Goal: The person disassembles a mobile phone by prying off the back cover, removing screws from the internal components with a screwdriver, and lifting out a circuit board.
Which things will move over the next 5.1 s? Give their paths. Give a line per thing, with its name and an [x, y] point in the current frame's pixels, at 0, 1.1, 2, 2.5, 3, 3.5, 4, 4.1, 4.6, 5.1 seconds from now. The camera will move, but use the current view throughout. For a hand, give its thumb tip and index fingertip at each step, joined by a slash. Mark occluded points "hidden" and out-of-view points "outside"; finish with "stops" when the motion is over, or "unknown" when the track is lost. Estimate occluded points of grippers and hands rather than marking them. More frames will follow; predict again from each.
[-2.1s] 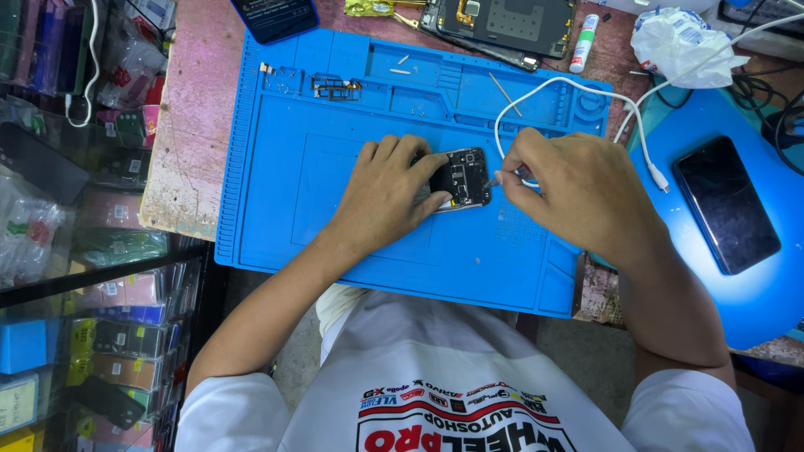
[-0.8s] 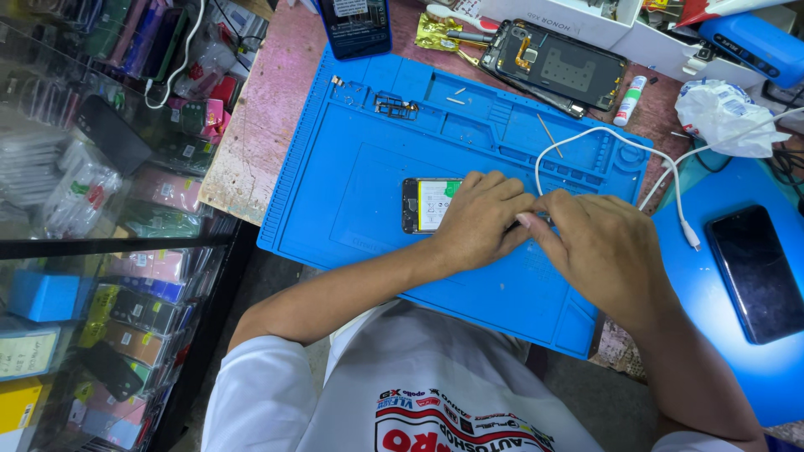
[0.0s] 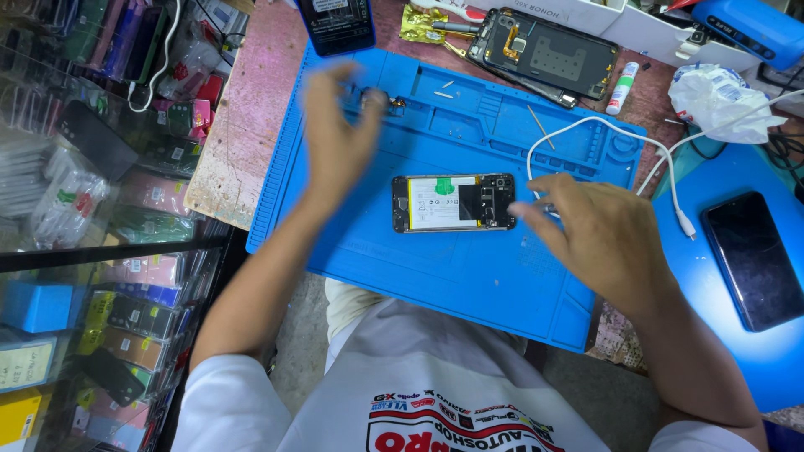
silver screwdriver with red cap: [540, 210] [547, 212] [542, 212] [542, 209] [537, 213] [551, 211] [564, 201] [567, 194] [556, 213] [551, 216]
black circuit board cover plate: [490, 201] [490, 201] [490, 201] [490, 201] [490, 201] [496, 202] [513, 202] [511, 205] [496, 199] [493, 200]
left hand: [383, 101]/[359, 73] [332, 40]/[325, 24] [319, 35]/[321, 21] [305, 48]/[285, 9] [424, 171]/[426, 143] [458, 226]/[463, 198] [505, 218]/[507, 200] [502, 203]/[499, 195] [465, 175]/[473, 143] [460, 215]/[467, 180]
right hand: [522, 212]/[538, 189] [535, 210]/[532, 186] [530, 216]/[528, 185] [531, 218]/[531, 189] [536, 215]/[537, 194] [535, 218]/[544, 207] [555, 207]/[573, 194] [564, 199]/[586, 186] [536, 218]/[555, 210] [530, 219]/[549, 211]

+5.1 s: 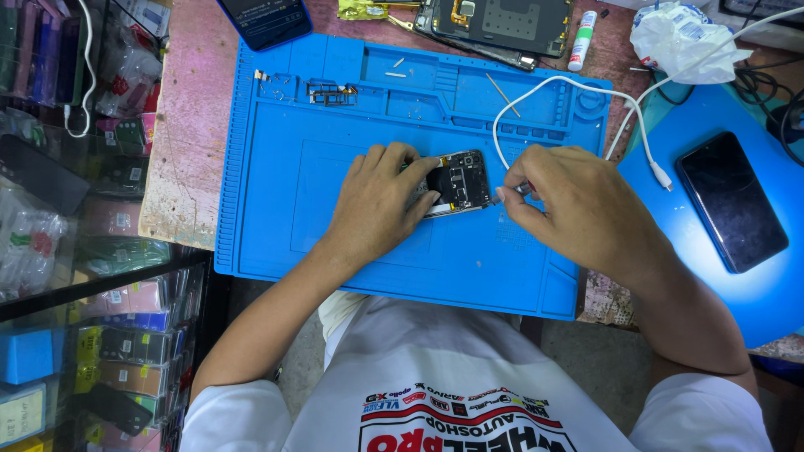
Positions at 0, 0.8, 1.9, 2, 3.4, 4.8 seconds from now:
silver screwdriver with red cap: [523, 191] hidden hidden hidden [496, 206] [548, 146]
left hand: [432, 199]/[434, 161] [497, 221]/[497, 205] [498, 221]/[491, 206] [499, 220]/[486, 207] [472, 224]/[465, 193] [422, 139]/[424, 126]
right hand: [502, 197]/[521, 186] [496, 212]/[502, 201] [497, 212]/[497, 193] [498, 215]/[499, 193] [500, 211]/[496, 189] [549, 160]/[558, 156]

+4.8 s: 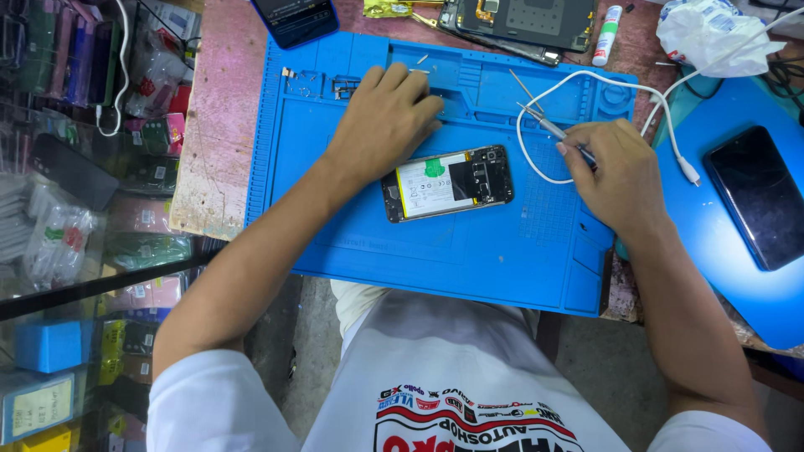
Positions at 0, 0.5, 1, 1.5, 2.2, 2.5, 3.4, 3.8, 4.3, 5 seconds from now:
opened phone with white battery: [447, 183] [447, 183] [449, 182] [455, 179] [445, 186] [445, 186] [447, 199] stops
silver screwdriver with red cap: [560, 134] [552, 123] [540, 123] stops
black circuit board cover plate: [484, 176] [484, 176] [481, 172] [537, 150] [374, 105] [380, 99] stops
left hand: [432, 128]/[434, 115] [441, 115]/[433, 111] [431, 186]/[433, 139] [443, 216]/[427, 150] [357, 101]/[357, 76] [406, 148]/[393, 97] [421, 234]/[403, 164] stops
right hand: [562, 150]/[571, 146] [562, 147]/[571, 142] [448, 203]/[473, 185] [556, 145]/[558, 153] [541, 223]/[539, 208] [537, 226]/[535, 217] [527, 238]/[526, 201] [517, 236]/[519, 208] [514, 238]/[517, 205] [488, 217]/[471, 186]

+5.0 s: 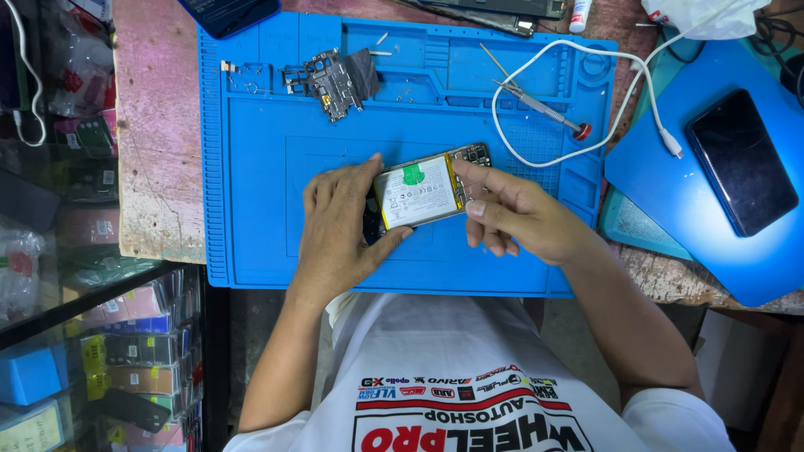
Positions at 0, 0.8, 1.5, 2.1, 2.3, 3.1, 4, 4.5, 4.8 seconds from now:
right hand: [477, 205]/[455, 166] [484, 192]/[457, 169] [463, 211]/[444, 172] [494, 214]/[465, 185] [491, 227]/[465, 193] [497, 244]/[466, 211] [491, 238]/[464, 211] [552, 211]/[536, 201] [552, 190]/[555, 164]

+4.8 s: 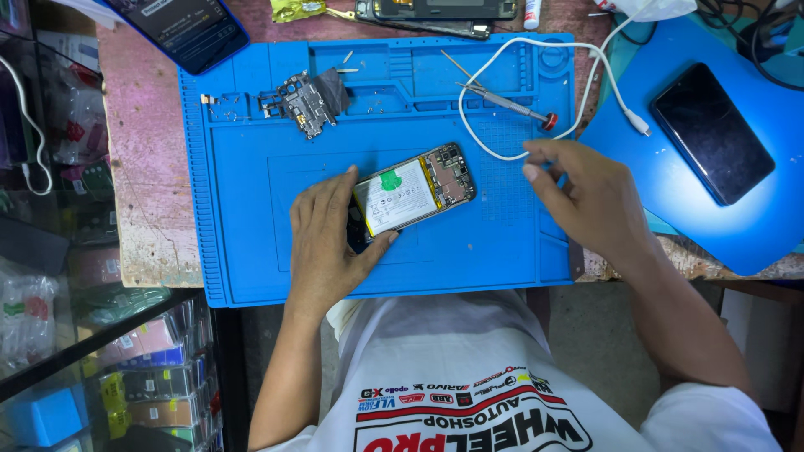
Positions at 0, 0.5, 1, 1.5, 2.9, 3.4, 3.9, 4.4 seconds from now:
opened phone with white battery: [408, 192] [405, 195] [406, 132] [379, 149] [386, 156] [389, 161] [390, 159] [404, 159]
left hand: [394, 238]/[354, 169] [402, 248]/[369, 190] [347, 144]/[406, 128] [324, 161]/[391, 109] [320, 155]/[391, 116] [319, 160]/[386, 117] [321, 159]/[396, 120] [343, 161]/[412, 122]
right hand: [531, 178]/[531, 152] [480, 195]/[476, 159] [443, 169]/[435, 110] [393, 203]/[407, 151] [460, 199]/[460, 177] [457, 203]/[458, 177] [458, 203]/[458, 185] [458, 196]/[465, 175]

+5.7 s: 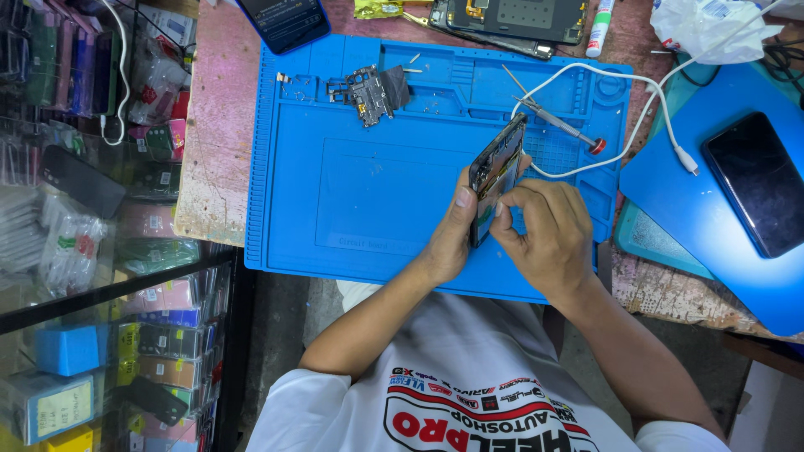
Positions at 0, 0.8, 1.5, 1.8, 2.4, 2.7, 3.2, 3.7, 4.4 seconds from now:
opened phone with white battery: [496, 178] [484, 177] [478, 174] [503, 173] [491, 174] stops
left hand: [461, 190]/[503, 152] [448, 182]/[495, 146] [439, 175]/[502, 154] [399, 165]/[408, 142] outside outside outside outside [251, 33]/outside
right hand: [500, 204]/[510, 200] [495, 202]/[505, 192] [477, 233]/[523, 196] [487, 231]/[549, 152] [487, 233]/[550, 160] [558, 221]/[626, 178] [575, 226]/[629, 182] [586, 215]/[627, 173] [577, 243]/[604, 191]

